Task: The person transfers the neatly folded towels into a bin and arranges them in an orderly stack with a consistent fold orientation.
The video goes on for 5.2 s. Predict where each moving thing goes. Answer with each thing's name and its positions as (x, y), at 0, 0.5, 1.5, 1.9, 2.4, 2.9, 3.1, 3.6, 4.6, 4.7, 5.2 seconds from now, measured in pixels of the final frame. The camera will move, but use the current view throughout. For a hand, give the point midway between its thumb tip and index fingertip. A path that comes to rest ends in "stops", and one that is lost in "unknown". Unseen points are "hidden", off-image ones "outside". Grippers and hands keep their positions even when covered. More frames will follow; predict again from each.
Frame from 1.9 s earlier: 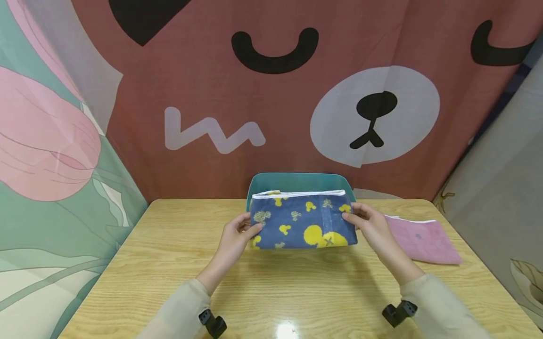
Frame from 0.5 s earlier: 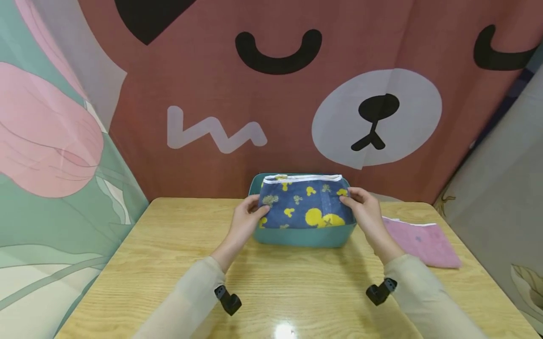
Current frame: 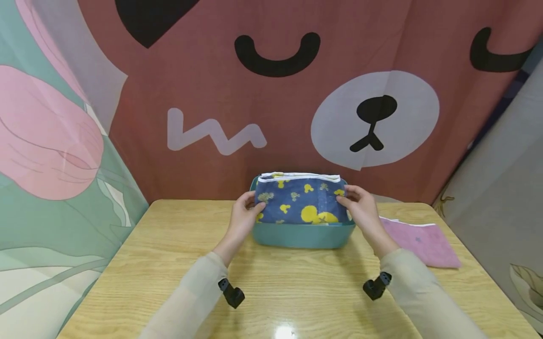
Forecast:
blue towel with yellow pattern: (301, 200) (302, 200) (302, 203) (302, 203) (302, 203) (299, 216) stops
left hand: (265, 198) (267, 197) (268, 200) (267, 200) (267, 199) (266, 200) (267, 201) (272, 202) (284, 211) (284, 212) (293, 220)
right hand: (342, 191) (342, 193) (341, 201) (341, 202) (341, 203) (342, 202) (343, 202) (350, 203) (373, 218) (376, 220) (389, 228)

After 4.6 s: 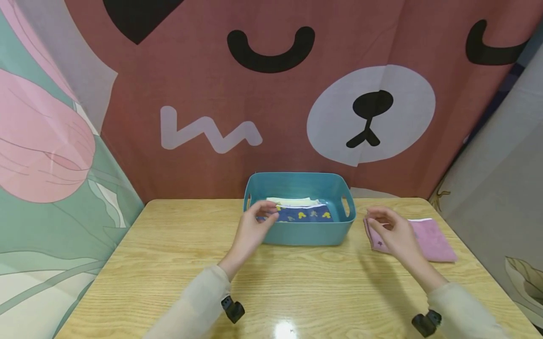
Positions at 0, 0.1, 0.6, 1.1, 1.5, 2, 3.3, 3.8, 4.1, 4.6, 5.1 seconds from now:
left hand: (280, 210) (281, 211) (289, 219) (303, 226) (311, 234) (324, 240) (356, 256) (369, 260) (372, 257) (376, 249) (377, 243)
right hand: (370, 215) (373, 217) (386, 225) (399, 229) (410, 235) (425, 245) (448, 251) (456, 250) (459, 248) (462, 245) (464, 242)

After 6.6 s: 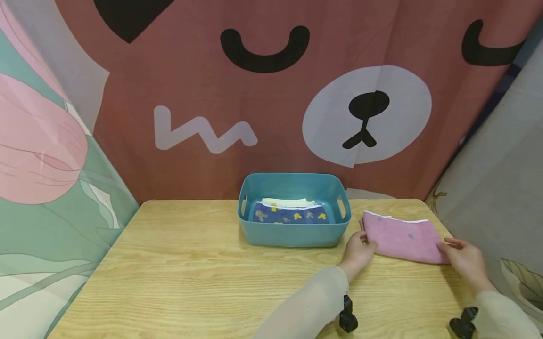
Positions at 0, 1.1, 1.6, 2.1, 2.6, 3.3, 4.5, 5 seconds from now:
pink towel with stars: (405, 238) (413, 251) (417, 251) (419, 256) (420, 262) (413, 270) (390, 274) (383, 277)
left hand: (375, 239) (381, 248) (383, 247) (385, 253) (384, 259) (376, 267) (351, 272) (342, 275)

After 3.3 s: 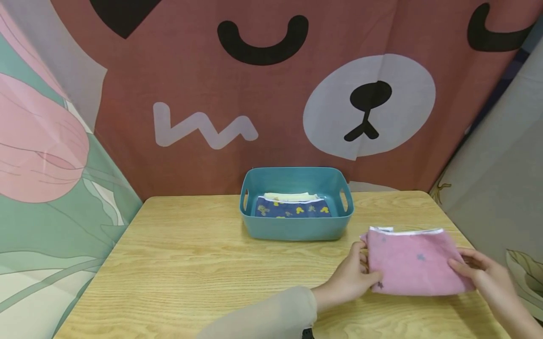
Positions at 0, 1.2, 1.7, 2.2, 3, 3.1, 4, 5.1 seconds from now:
pink towel with stars: (416, 263) (393, 267) (385, 270) (373, 267) (359, 261) (357, 260) (340, 256) (326, 245)
left hand: (379, 260) (354, 266) (344, 268) (333, 266) (319, 263) (317, 262) (299, 255) (285, 243)
right hand: (450, 256) (426, 258) (418, 260) unknown

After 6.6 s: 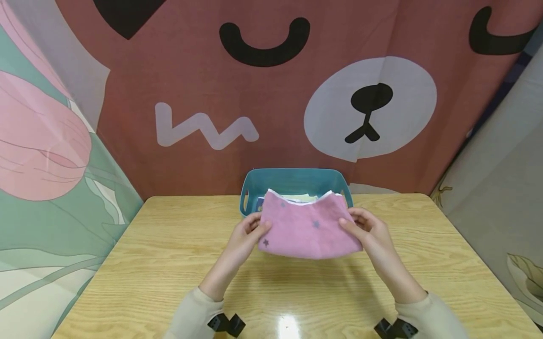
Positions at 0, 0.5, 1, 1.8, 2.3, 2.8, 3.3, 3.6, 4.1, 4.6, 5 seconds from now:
pink towel with stars: (309, 227) (306, 221) (307, 216) (302, 205) (300, 196) (299, 193) (299, 193) (297, 192) stops
left hand: (273, 220) (272, 216) (274, 212) (268, 202) (265, 196) (264, 192) stops
right hand: (344, 218) (342, 214) (341, 208) (338, 196) (337, 189) (335, 185) (335, 186) stops

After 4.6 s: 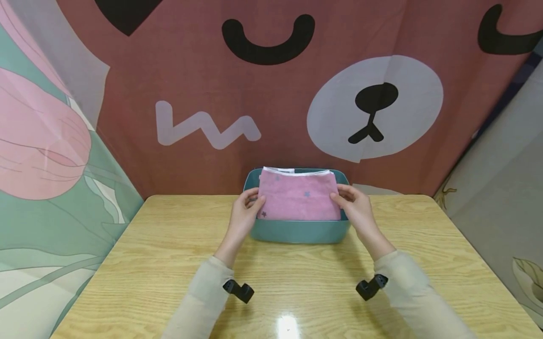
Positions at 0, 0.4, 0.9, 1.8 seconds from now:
pink towel with stars: (299, 196) (298, 197) (293, 209) (293, 209)
left hand: (265, 193) (264, 194) (263, 194) (254, 203)

